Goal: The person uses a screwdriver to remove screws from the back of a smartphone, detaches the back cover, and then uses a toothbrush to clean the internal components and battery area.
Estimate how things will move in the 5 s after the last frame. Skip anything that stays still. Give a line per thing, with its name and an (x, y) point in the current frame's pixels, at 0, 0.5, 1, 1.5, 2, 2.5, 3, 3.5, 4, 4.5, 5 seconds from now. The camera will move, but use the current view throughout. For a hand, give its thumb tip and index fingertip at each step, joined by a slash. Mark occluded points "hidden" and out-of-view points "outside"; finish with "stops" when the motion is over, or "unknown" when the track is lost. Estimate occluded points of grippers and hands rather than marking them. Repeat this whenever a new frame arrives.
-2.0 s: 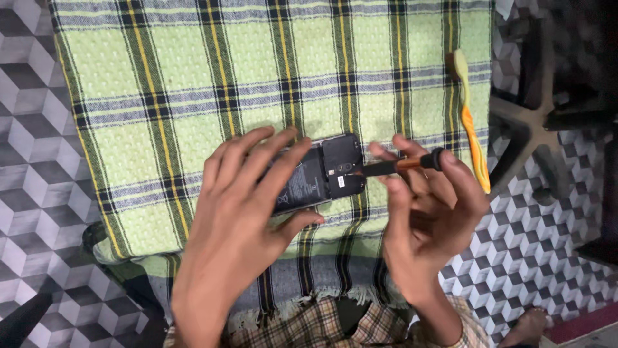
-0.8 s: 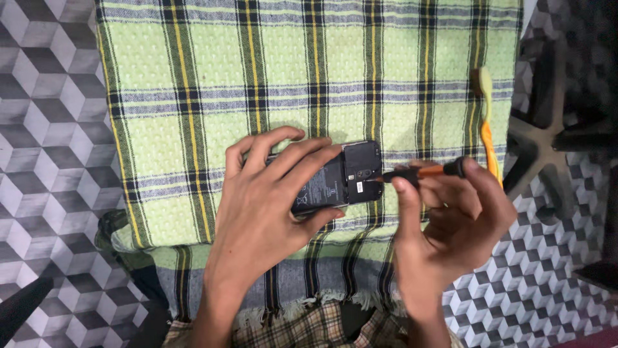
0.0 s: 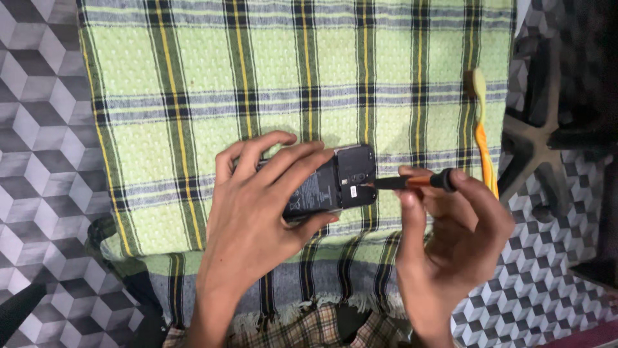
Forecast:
black and orange screwdriver: (408, 182) (417, 187) (446, 194) (417, 184) (418, 184) (422, 183) (497, 194) (492, 210) (488, 228) (491, 181) (484, 181)
black plastic motherboard cover: (355, 176) (355, 176) (355, 176) (355, 176) (358, 177) (360, 178) (427, 176) (418, 169) (394, 164) (412, 165) (411, 164)
left hand: (336, 225)/(327, 152) (339, 225)/(331, 154) (337, 227)/(333, 155) (339, 227)/(331, 155) (336, 225)/(329, 155) (336, 227)/(330, 156) (338, 226)/(337, 165) (339, 226)/(329, 165) (370, 228)/(344, 166) (399, 199)/(394, 168) (400, 199)/(393, 167)
right hand: (401, 193)/(463, 174) (405, 198)/(466, 183) (426, 191)/(486, 165) (394, 175)/(386, 162) (393, 176)/(383, 166) (382, 178)/(383, 173) (447, 184)/(457, 165) (436, 193)/(442, 185) (540, 233)/(470, 202) (464, 170)/(460, 165) (454, 170)/(446, 168)

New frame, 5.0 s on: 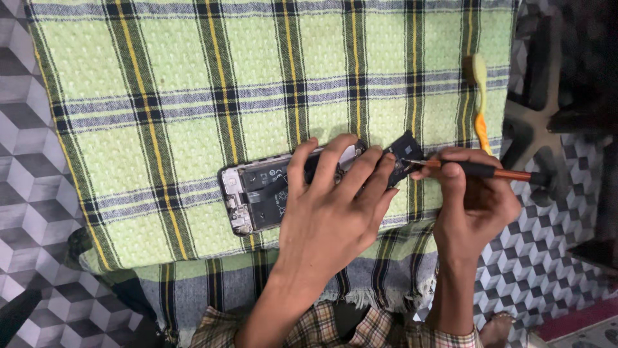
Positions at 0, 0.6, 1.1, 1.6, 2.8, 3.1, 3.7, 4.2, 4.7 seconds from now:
black and orange screwdriver: (483, 170) (485, 171) (478, 170) (473, 175) (463, 211) (475, 206) (496, 197) stops
black plastic motherboard cover: (403, 157) (401, 156) (402, 155) (403, 155) (417, 155) (418, 157) (420, 161) (423, 162) (428, 164)
left hand: (392, 194)/(384, 160) (392, 193)/(383, 159) (392, 192)/(384, 158) (392, 192)/(389, 155) (390, 176)/(405, 143) (395, 173)/(407, 142) (404, 173)/(411, 147) (407, 176)/(414, 152) (400, 186)/(419, 152)
right hand: (450, 159)/(442, 157) (455, 158)/(449, 153) (447, 158)/(442, 155) (439, 161)/(440, 159) (427, 189)/(434, 181) (442, 186)/(448, 181) (472, 183)/(477, 181) stops

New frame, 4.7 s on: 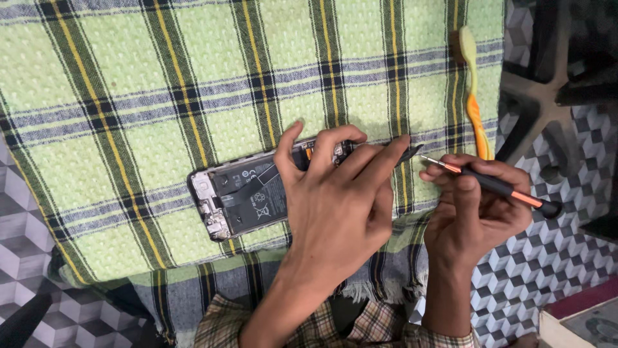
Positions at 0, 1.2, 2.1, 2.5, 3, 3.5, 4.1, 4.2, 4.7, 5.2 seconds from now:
black and orange screwdriver: (494, 185) (492, 183) (493, 183) (491, 185) (477, 191) (477, 191) (495, 190) (495, 188) (497, 188) (441, 173)
black plastic motherboard cover: (409, 153) (413, 157) (415, 155) (411, 157) (405, 154) (412, 153) (405, 152) (403, 148) (387, 119) (344, 90)
left hand: (383, 177)/(402, 139) (387, 179)/(406, 146) (393, 177)/(404, 149) (389, 176)/(402, 146) (382, 175)/(405, 135) (382, 179)/(413, 140) (397, 165)/(389, 136) (398, 166)/(386, 134) (358, 133)/(369, 101) (323, 109)/(323, 62)
right hand: (466, 171)/(477, 167) (466, 171)/(474, 166) (467, 170)/(475, 165) (462, 171)/(472, 169) (437, 173)/(448, 176) (436, 172)/(448, 175) (464, 171)/(471, 171) (473, 173)/(477, 171) (473, 175)/(475, 172) (410, 161)/(406, 149)

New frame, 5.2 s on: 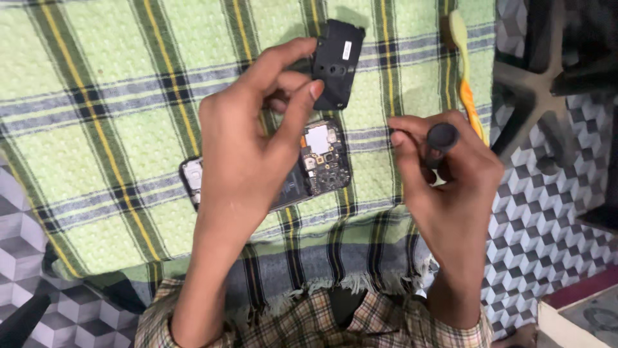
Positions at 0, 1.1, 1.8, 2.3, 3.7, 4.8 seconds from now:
black and orange screwdriver: (437, 150) (466, 64) (513, 168) (521, 201) (411, 137) (440, 148)
black plastic motherboard cover: (337, 65) (329, 62) (454, 115) (435, 99) stops
opened smartphone: (280, 179) (280, 179) (280, 179) (280, 179) (274, 162) (278, 163)
left hand: (317, 87)/(315, 39) (307, 89)/(312, 47) (416, 168)/(420, 99) (302, 219)/(245, 139) (345, 190)/(333, 145) (349, 187)/(334, 122)
right hand: (406, 140)/(401, 128) (446, 52)/(435, 48) (461, 149)/(472, 135) (529, 163)/(473, 157) (410, 124)/(404, 126) (407, 145)/(399, 143)

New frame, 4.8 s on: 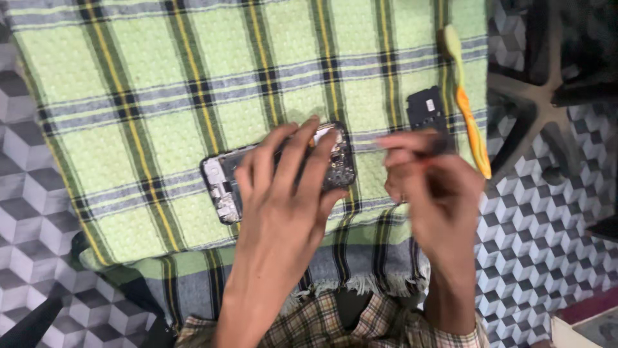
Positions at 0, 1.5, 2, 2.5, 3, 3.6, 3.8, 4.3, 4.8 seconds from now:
black and orange screwdriver: (430, 159) (489, 125) (460, 118) (392, 176) (377, 174) (354, 195) (357, 203) (374, 182) (422, 176)
black plastic motherboard cover: (427, 112) (423, 119) (415, 123) (419, 119) stops
phone motherboard: (339, 159) (339, 159) (339, 159) (339, 159) (328, 157) (320, 161) (324, 159) (325, 161) (338, 159)
opened smartphone: (280, 172) (273, 172) (277, 174) (276, 174) (300, 168) (274, 179) stops
left hand: (346, 195)/(331, 135) (317, 189)/(302, 147) (278, 189)/(265, 150) (259, 180)/(257, 140) (287, 175)/(296, 137) (266, 195)/(254, 175) (283, 207)/(262, 178) (290, 210)/(253, 160) (299, 217)/(263, 131)
right hand: (400, 156)/(392, 154) (451, 119)/(456, 101) (427, 109)/(423, 90) (357, 169)/(358, 149) (332, 177)/(348, 141) (316, 194)/(342, 159) (331, 188)/(347, 158) (332, 180)/(350, 173) (373, 170)/(382, 152)

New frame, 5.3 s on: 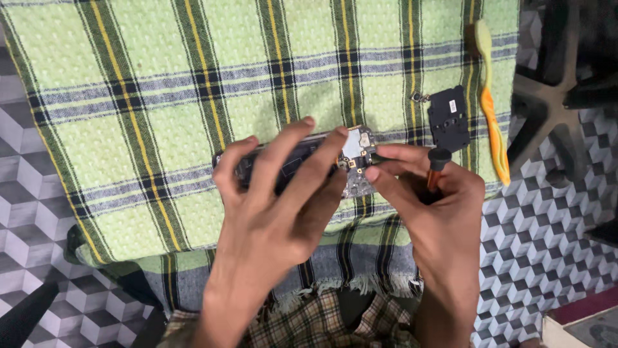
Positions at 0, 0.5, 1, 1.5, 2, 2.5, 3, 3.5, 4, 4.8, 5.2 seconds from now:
black and orange screwdriver: (434, 178) (431, 178) (487, 152) (548, 176) (527, 138) (527, 106) (473, 112) stops
green and orange toothbrush: (488, 100) (488, 100) (488, 100) (488, 100) (488, 105) (437, 124) (430, 125) (511, 184) (372, 175) (389, 195) (392, 194)
phone motherboard: (359, 161) (359, 165) (404, 118) stops
opened smartphone: (292, 167) (293, 174) (299, 173) (306, 174) (300, 175) (309, 175) (310, 176) (312, 174) (297, 175) (303, 174) (310, 168)
left hand: (342, 190)/(343, 183) (325, 186)/(317, 195) (313, 195)/(308, 201) (312, 189)/(303, 157) (309, 183)/(302, 154) (316, 187)/(306, 157) (311, 189)/(298, 158) (310, 185)/(300, 159) (314, 192)/(306, 155) (308, 182)/(299, 163) (316, 171)/(314, 144)
right hand: (374, 177)/(382, 153) (374, 179)/(377, 164) (427, 132)/(436, 123) (494, 146)/(513, 138) (487, 127)/(506, 125) (508, 119)/(504, 107) (425, 159)/(438, 148) (476, 209)/(454, 191) (376, 195)/(380, 171) (386, 207)/(396, 184) (388, 206)/(397, 182)

